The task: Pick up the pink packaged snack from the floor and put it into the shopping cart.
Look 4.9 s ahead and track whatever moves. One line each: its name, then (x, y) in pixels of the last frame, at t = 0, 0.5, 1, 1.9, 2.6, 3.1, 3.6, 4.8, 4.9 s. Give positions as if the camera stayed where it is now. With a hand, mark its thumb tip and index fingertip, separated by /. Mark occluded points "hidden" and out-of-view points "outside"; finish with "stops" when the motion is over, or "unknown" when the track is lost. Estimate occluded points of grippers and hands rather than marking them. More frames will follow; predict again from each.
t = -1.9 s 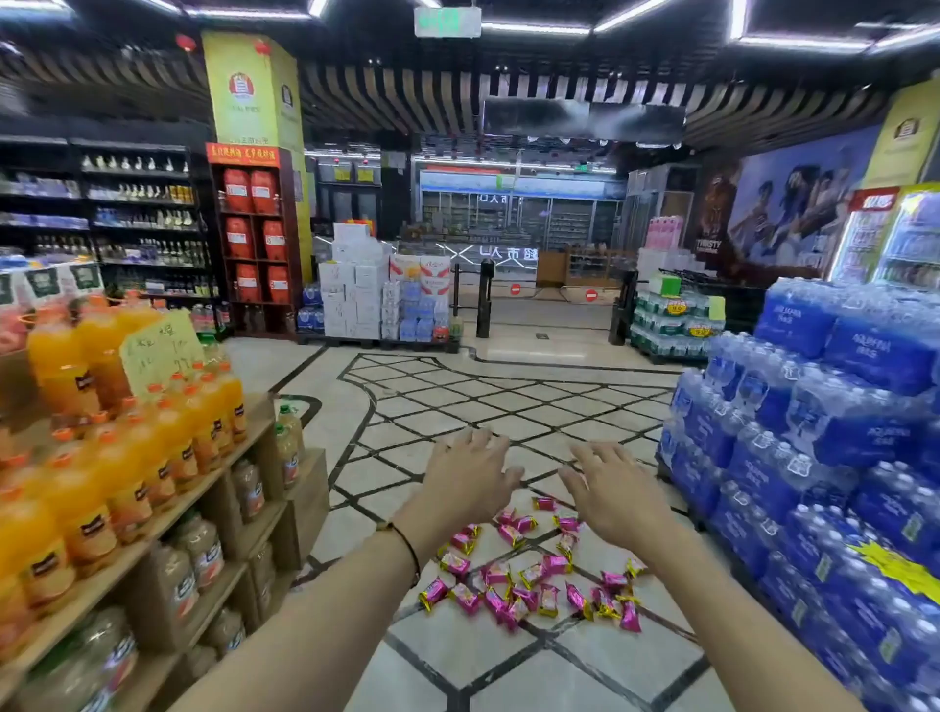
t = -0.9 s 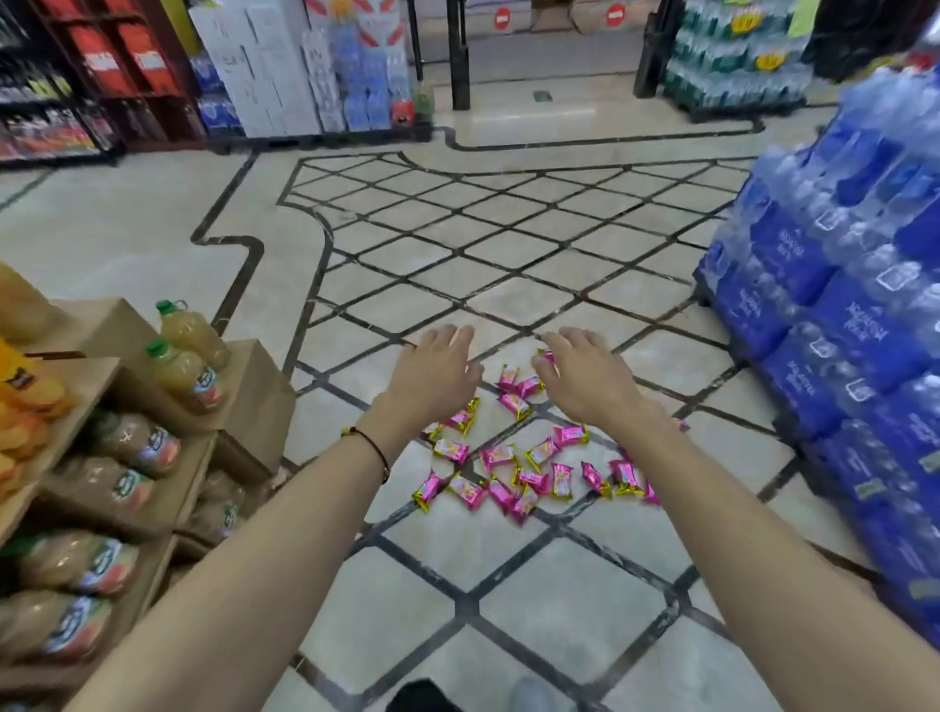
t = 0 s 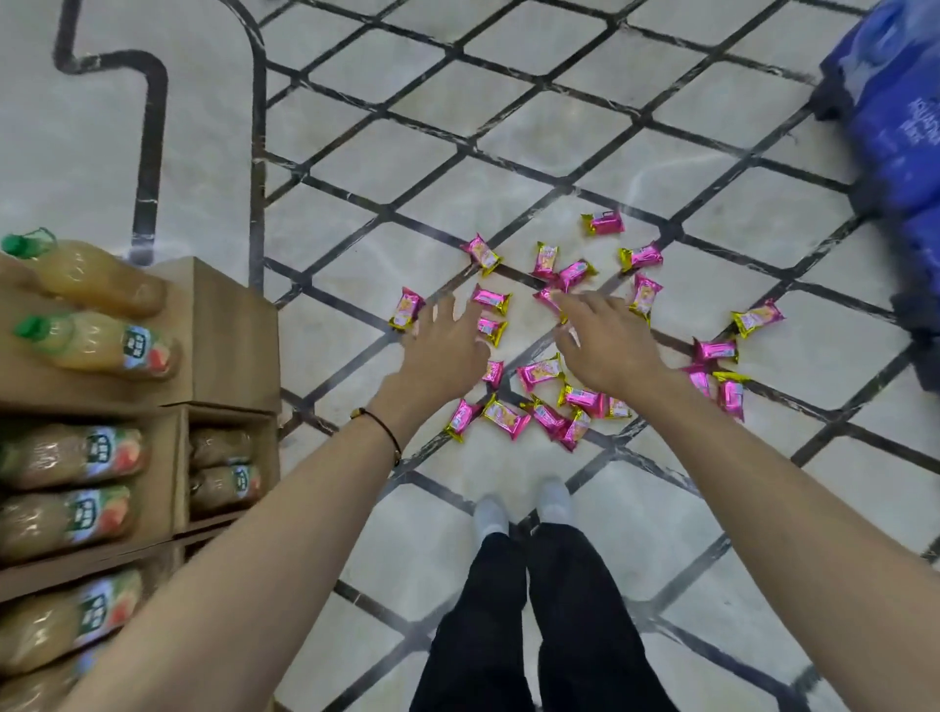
pink and gold snack packet: (461, 420) (461, 420) (461, 420) (466, 411) (447, 318) (377, 108) outside hidden hidden
pink and gold snack packet: (546, 417) (546, 417) (546, 417) (540, 403) (555, 290) (736, 75) outside hidden hidden
left hand: (472, 343)/(471, 308) (477, 393)/(472, 373) (471, 423)/(465, 401) (473, 415)/(465, 399) (453, 326)/(433, 299) (405, 127)/(352, 59) outside unknown
right hand: (559, 330)/(558, 295) (536, 388)/(530, 367) (537, 428)/(528, 405) (537, 417)/(535, 389) (544, 315)/(558, 259) (697, 130)/outside outside unknown

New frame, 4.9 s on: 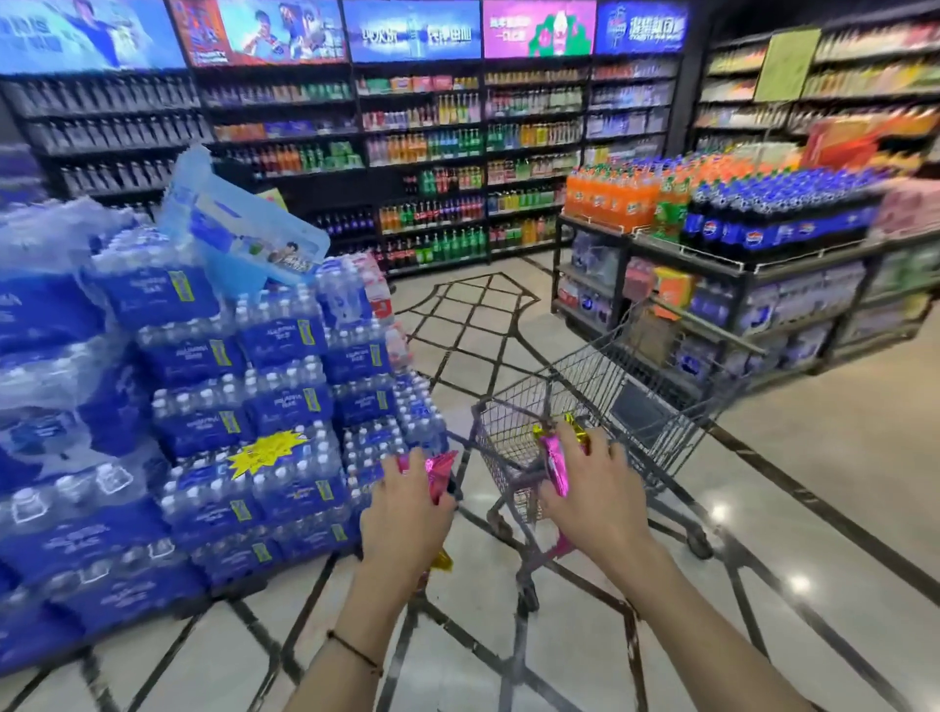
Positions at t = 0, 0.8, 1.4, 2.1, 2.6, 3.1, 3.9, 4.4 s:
pink and gold snack packet: (433, 482) (558, 352) (572, 353) (558, 425) (546, 448) stops
pink and gold snack packet: (560, 462) (599, 344) (607, 345) (582, 415) (575, 441) (581, 432) stops
left hand: (443, 490)/(421, 463) (565, 357)/(552, 339) (581, 356)/(564, 347) (564, 421)/(550, 419) (555, 446)/(539, 443) (557, 423)/(545, 421) (544, 325)/(532, 325) (529, 285)/(517, 285)
right hand: (543, 477)/(564, 417) (591, 352)/(602, 324) (601, 350)/(603, 333) (579, 422)/(577, 407) (572, 444)/(572, 431) (577, 413)/(574, 407) (572, 314)/(565, 309) (561, 269)/(554, 265)

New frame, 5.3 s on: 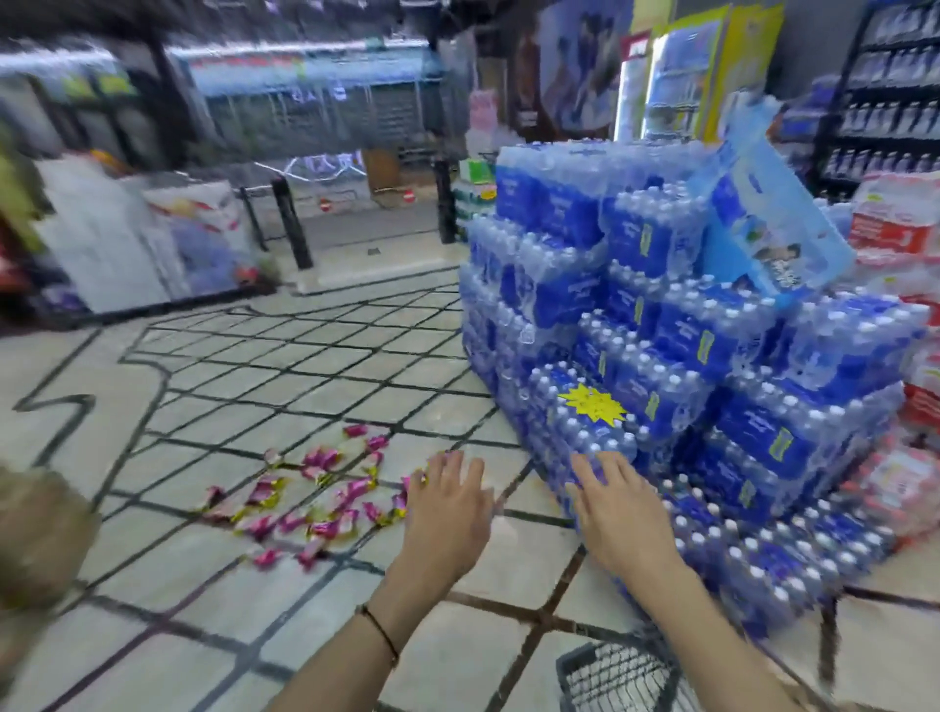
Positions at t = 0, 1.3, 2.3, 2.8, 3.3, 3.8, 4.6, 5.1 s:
pink and gold snack packet: (264, 558) (264, 558) (264, 558) (264, 558) (264, 558) (264, 558) (262, 544) (246, 462)
pink and gold snack packet: hidden (347, 521) (347, 521) (347, 521) (347, 521) (347, 521) (342, 504) (315, 440)
left hand: (486, 493)/(473, 476) (158, 464)/(153, 446) (199, 416)/(196, 421) (245, 493)/(240, 492) (270, 541)/(259, 536) (265, 551)/(255, 542) (270, 537)/(266, 526) (253, 458)/(252, 444)
right hand: (575, 494)/(583, 479) (208, 430)/(213, 411) (250, 403)/(257, 400) (292, 473)/(297, 470) (330, 520)/(334, 510) (339, 521)/(344, 510) (334, 507)/(336, 496) (306, 443)/(310, 431)

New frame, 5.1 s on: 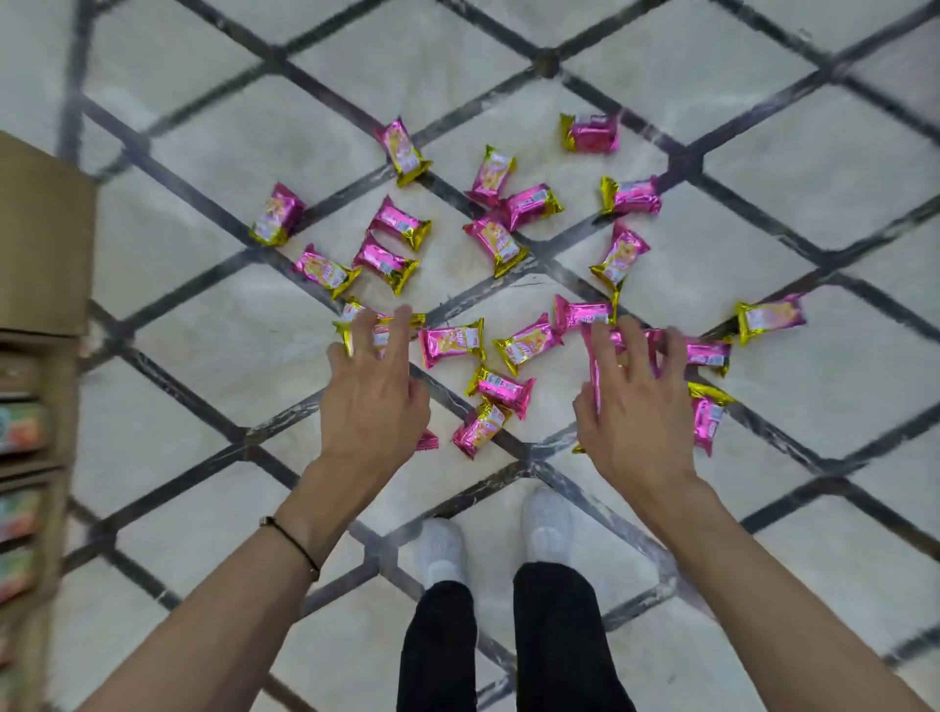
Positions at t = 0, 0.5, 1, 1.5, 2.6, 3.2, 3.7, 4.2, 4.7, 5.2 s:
pink and gold snack packet: (382, 355) (75, 346) hidden hidden hidden hidden hidden hidden hidden outside
pink and gold snack packet: (617, 367) outside hidden hidden hidden hidden hidden hidden hidden outside
left hand: (408, 380)/(402, 311) (173, 389)/(114, 76) unknown
right hand: (594, 384)/(608, 323) outside unknown

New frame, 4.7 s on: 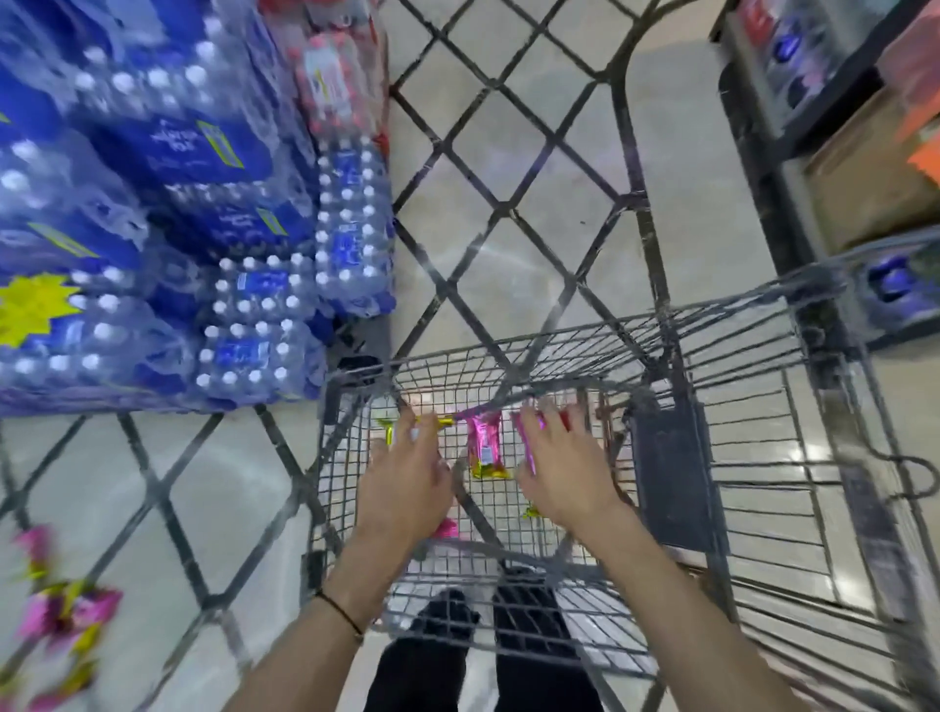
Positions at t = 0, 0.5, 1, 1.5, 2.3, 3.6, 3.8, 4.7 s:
pink and gold snack packet: (420, 458) (443, 450) (443, 440) (444, 449) (444, 449) hidden hidden hidden
pink and gold snack packet: (539, 443) (521, 442) (521, 440) (521, 443) (521, 443) hidden hidden hidden
left hand: (441, 465)/(434, 416) (458, 460)/(451, 422) (456, 443)/(447, 417) (449, 447)/(440, 415) (318, 396)/(310, 359) outside unknown
right hand: (518, 459)/(529, 403) (506, 454)/(518, 415) (507, 441)/(518, 411) (515, 440)/(524, 403) (453, 385)/(451, 324) outside outside outside

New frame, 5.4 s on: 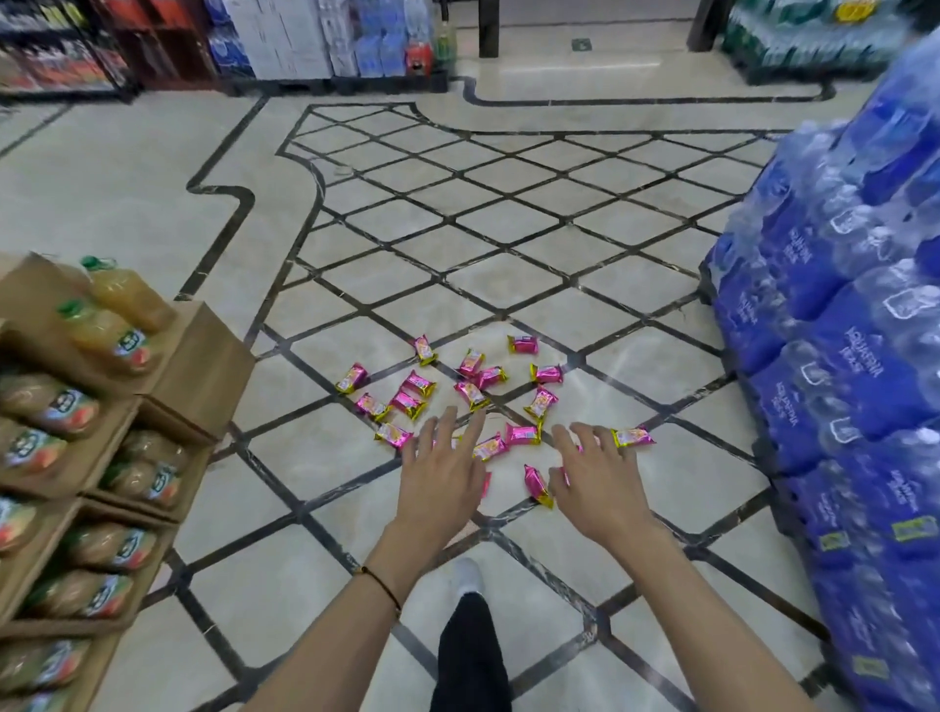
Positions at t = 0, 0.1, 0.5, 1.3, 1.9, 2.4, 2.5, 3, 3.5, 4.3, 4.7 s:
pink and gold snack packet: (457, 498) (457, 498) (457, 498) (457, 498) (457, 498) (460, 500) (459, 499) (449, 459) (443, 373) (421, 218) (471, 179)
pink and gold snack packet: (538, 486) (538, 486) (538, 486) (538, 486) (538, 486) (534, 482) (534, 482) (515, 454) (514, 356) (562, 199) (596, 189)
left hand: (478, 465)/(476, 420) (464, 428)/(463, 389) (452, 379)/(453, 354) (476, 490)/(474, 464) (467, 510)/(469, 480) (463, 507)/(469, 481) (462, 507)/(468, 481) (453, 467)/(458, 445) (451, 378)/(448, 357) (433, 214)/(424, 193) (480, 176)/(476, 153)
right hand: (559, 474)/(561, 440) (542, 438)/(547, 408) (521, 379)/(525, 357) (524, 469)/(524, 453) (528, 490)/(531, 465) (530, 487)/(528, 466) (529, 488)/(528, 466) (511, 463)/(509, 437) (513, 364)/(512, 337) (561, 217)/(562, 174) (591, 211)/(604, 158)

